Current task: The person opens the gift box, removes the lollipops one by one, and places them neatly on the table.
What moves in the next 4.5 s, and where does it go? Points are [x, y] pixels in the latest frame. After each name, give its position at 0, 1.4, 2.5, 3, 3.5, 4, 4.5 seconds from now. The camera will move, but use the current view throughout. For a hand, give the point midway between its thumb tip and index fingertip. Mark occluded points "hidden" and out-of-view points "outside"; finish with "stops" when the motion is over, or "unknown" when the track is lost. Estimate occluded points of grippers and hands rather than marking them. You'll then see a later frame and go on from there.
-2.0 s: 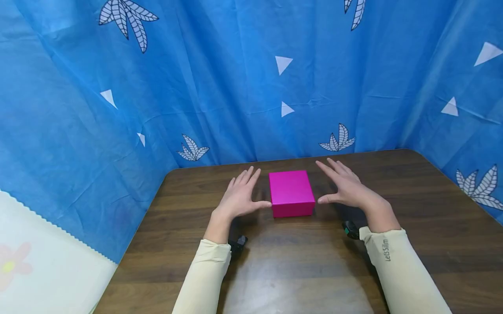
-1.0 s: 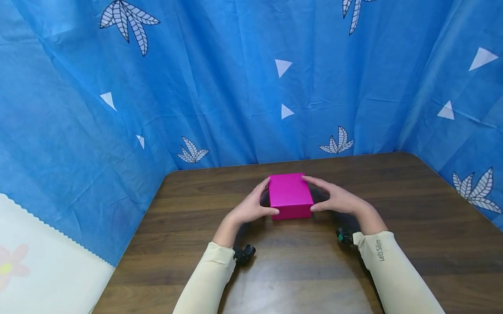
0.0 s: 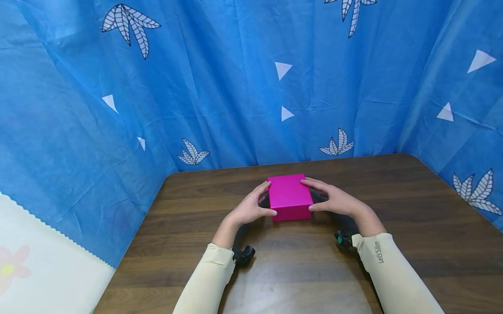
pink gift box lid: [290, 192] [291, 180] [291, 172] [293, 171] [292, 174] [292, 176] [289, 177]
right hand: [306, 195] [308, 182] [312, 173] stops

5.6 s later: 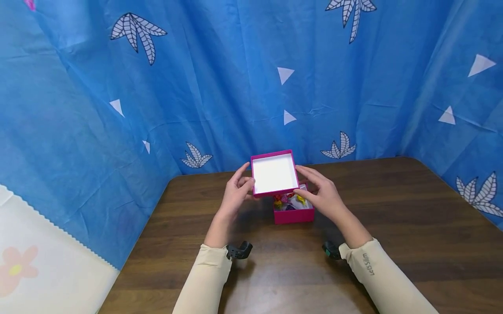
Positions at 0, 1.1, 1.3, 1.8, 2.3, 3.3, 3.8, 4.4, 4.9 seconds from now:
pink gift box lid: [274, 174] [234, 178] [232, 181] [230, 186] [228, 193] [232, 202] stops
left hand: [252, 171] [215, 169] [213, 172] [211, 176] [210, 184] [214, 195] stops
right hand: [295, 179] [253, 184] [250, 187] [247, 194] [246, 200] [246, 210] stops

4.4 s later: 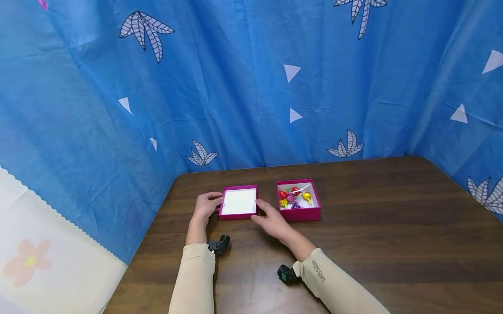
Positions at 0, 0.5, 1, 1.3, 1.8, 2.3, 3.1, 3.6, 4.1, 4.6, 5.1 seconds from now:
left hand: [221, 197] [221, 196] [215, 183] [219, 175] [242, 172] [266, 182] [285, 198] [288, 199] stops
right hand: [253, 209] [253, 209] [249, 199] [254, 190] [275, 177] [289, 178] [284, 188] [283, 193] [283, 194] [284, 195] [284, 190]

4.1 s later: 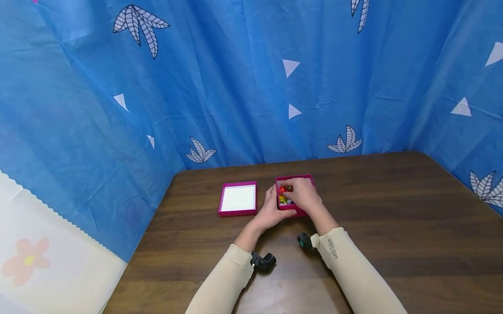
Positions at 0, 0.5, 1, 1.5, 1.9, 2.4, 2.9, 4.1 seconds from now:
red lollipop: [282, 190] [282, 190] [284, 185] [293, 168] [312, 160] [324, 168] [328, 178] [327, 180]
right hand: [282, 191] [283, 192] [283, 187] [294, 169] [314, 160] [328, 169] [333, 178] [328, 177]

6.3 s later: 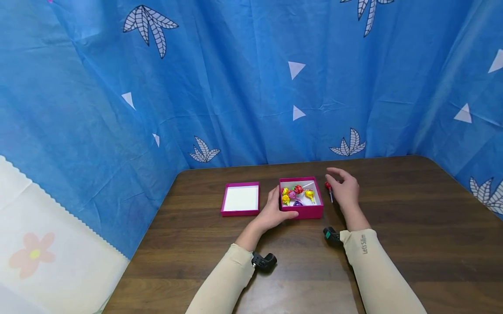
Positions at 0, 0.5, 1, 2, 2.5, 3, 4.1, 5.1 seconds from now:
red lollipop: [299, 189] [299, 189] [299, 189] [299, 188] [299, 184] [301, 178] [333, 156] [340, 177]
right hand: [329, 171] [310, 176] [303, 184] [299, 189] [300, 185] [302, 178] [335, 153] [344, 172]

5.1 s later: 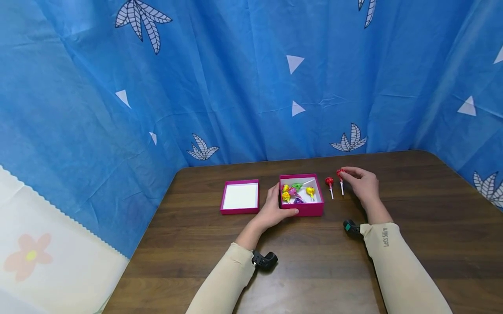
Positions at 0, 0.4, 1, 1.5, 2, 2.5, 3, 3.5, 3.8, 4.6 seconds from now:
right hand: [345, 169] [344, 173] [342, 177] [342, 177] [342, 176] [344, 171] [339, 160] [325, 157] [317, 160] [299, 177]

